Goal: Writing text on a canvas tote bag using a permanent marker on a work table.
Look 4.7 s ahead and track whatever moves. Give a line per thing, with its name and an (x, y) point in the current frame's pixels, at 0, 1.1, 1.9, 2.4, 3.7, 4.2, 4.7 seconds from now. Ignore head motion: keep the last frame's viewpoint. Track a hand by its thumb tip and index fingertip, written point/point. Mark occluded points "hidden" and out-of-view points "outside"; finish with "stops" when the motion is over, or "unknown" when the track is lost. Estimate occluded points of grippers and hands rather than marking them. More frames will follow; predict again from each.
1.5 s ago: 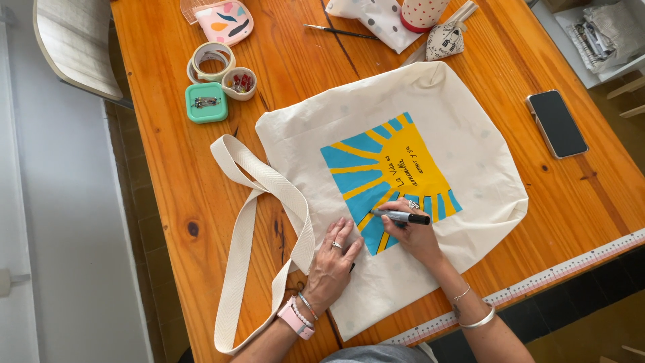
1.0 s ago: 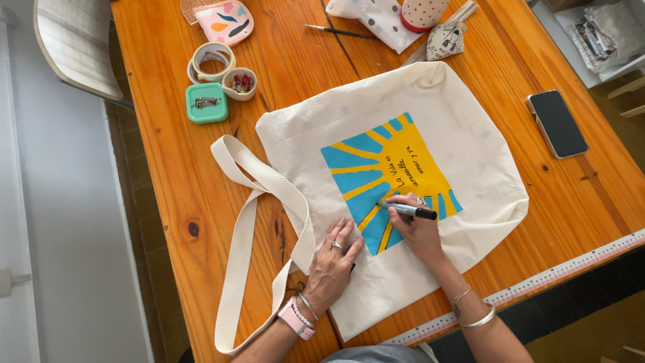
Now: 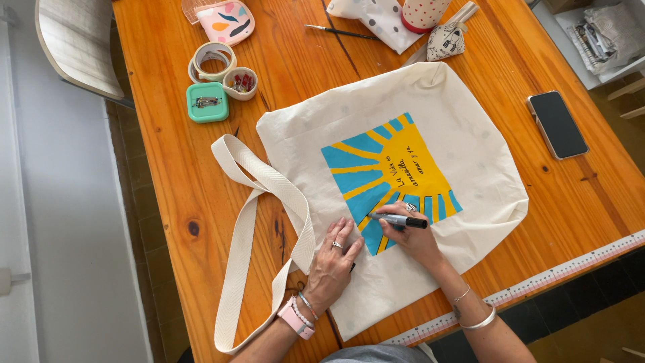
black and grey permanent marker: (399, 220) (420, 200) (414, 206) (412, 207) (421, 197) (420, 198) (417, 202)
right hand: (379, 225)/(377, 213) (402, 200)/(400, 194) (394, 210)/(391, 197) (392, 212)/(390, 199) (403, 197)/(401, 189) (402, 199)/(400, 189) (397, 205)/(396, 194)

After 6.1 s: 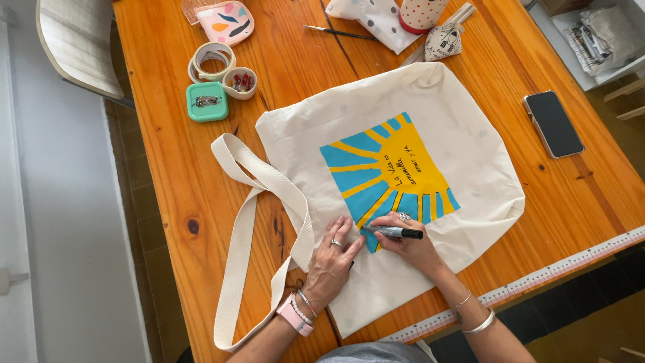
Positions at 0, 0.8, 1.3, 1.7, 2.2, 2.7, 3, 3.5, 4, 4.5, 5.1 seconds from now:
black and grey permanent marker: (393, 232) (393, 232) (398, 227) (398, 227) (403, 220) (420, 209) (410, 213) (407, 213) (412, 208) (416, 204) (421, 199)
right hand: (374, 237)/(372, 226) (375, 238)/(372, 225) (379, 231)/(376, 220) (377, 232)/(376, 220) (384, 223)/(382, 214) (404, 209)/(398, 203) (390, 216)/(388, 207) (387, 218)/(385, 208) (392, 211)/(390, 202) (397, 205)/(395, 198) (402, 199)/(400, 192)

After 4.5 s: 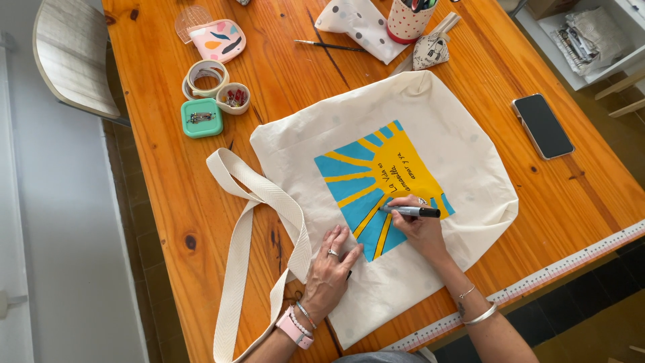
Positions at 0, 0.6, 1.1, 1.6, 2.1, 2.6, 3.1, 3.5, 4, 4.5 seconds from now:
black and grey permanent marker: (411, 211) (416, 206) (420, 203) (416, 206) (408, 215) (443, 209) (471, 240) (461, 219) (472, 171) (391, 188)
canvas tote bag with sun design: (384, 194) (384, 194) (384, 194) (384, 194) (384, 194) (384, 194) (380, 195) (372, 186) stops
black marker cap: (349, 274) (349, 275) (348, 275) (348, 275) (348, 275) (347, 274) (323, 250) (315, 252) (348, 277) (346, 258)
left hand: (339, 255)/(361, 245) (338, 256)/(361, 245) (338, 256)/(361, 245) (339, 255)/(361, 245) (339, 257)/(361, 245) (336, 259)/(359, 246) (311, 244)/(317, 223) (305, 247)/(310, 223) (344, 274)/(350, 264) (345, 248)/(353, 235)
right hand: (392, 213)/(390, 206) (397, 207)/(395, 200) (402, 202)/(400, 196) (398, 207)/(395, 200) (389, 219)/(385, 211) (422, 206)/(419, 199) (457, 228)/(452, 222) (450, 217)/(448, 211) (458, 170)/(454, 166) (370, 195)/(365, 182)

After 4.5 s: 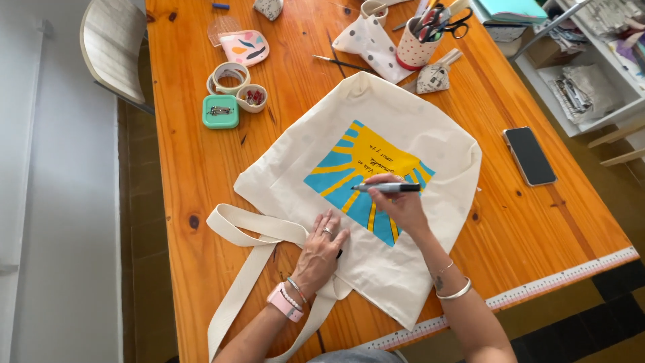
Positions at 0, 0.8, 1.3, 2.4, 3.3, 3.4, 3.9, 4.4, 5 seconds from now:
black and grey permanent marker: (387, 188) (369, 208) (369, 208) (373, 202) (383, 192) (384, 191) (387, 186) (388, 184) (377, 195)
left hand: (338, 244)/(347, 232) (328, 232)/(345, 221) stops
right hand: (367, 192)/(364, 180) (353, 213)/(357, 204) (353, 212)/(356, 204) (357, 205)/(360, 196) (367, 195)/(370, 186) (368, 194)/(371, 185) (371, 188)/(374, 181) (373, 185)/(376, 177) (359, 201)/(361, 193)

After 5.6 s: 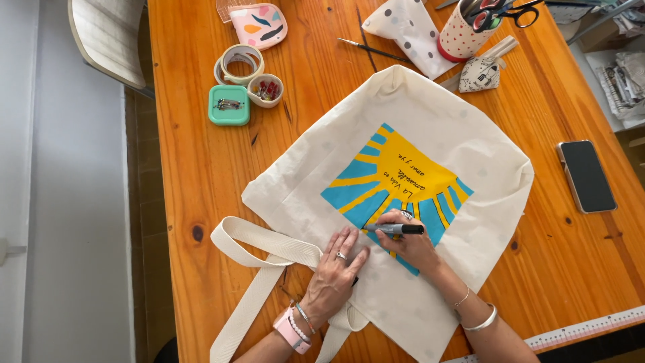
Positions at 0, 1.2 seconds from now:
right hand: (374, 236)/(377, 225) (382, 223)/(386, 213)

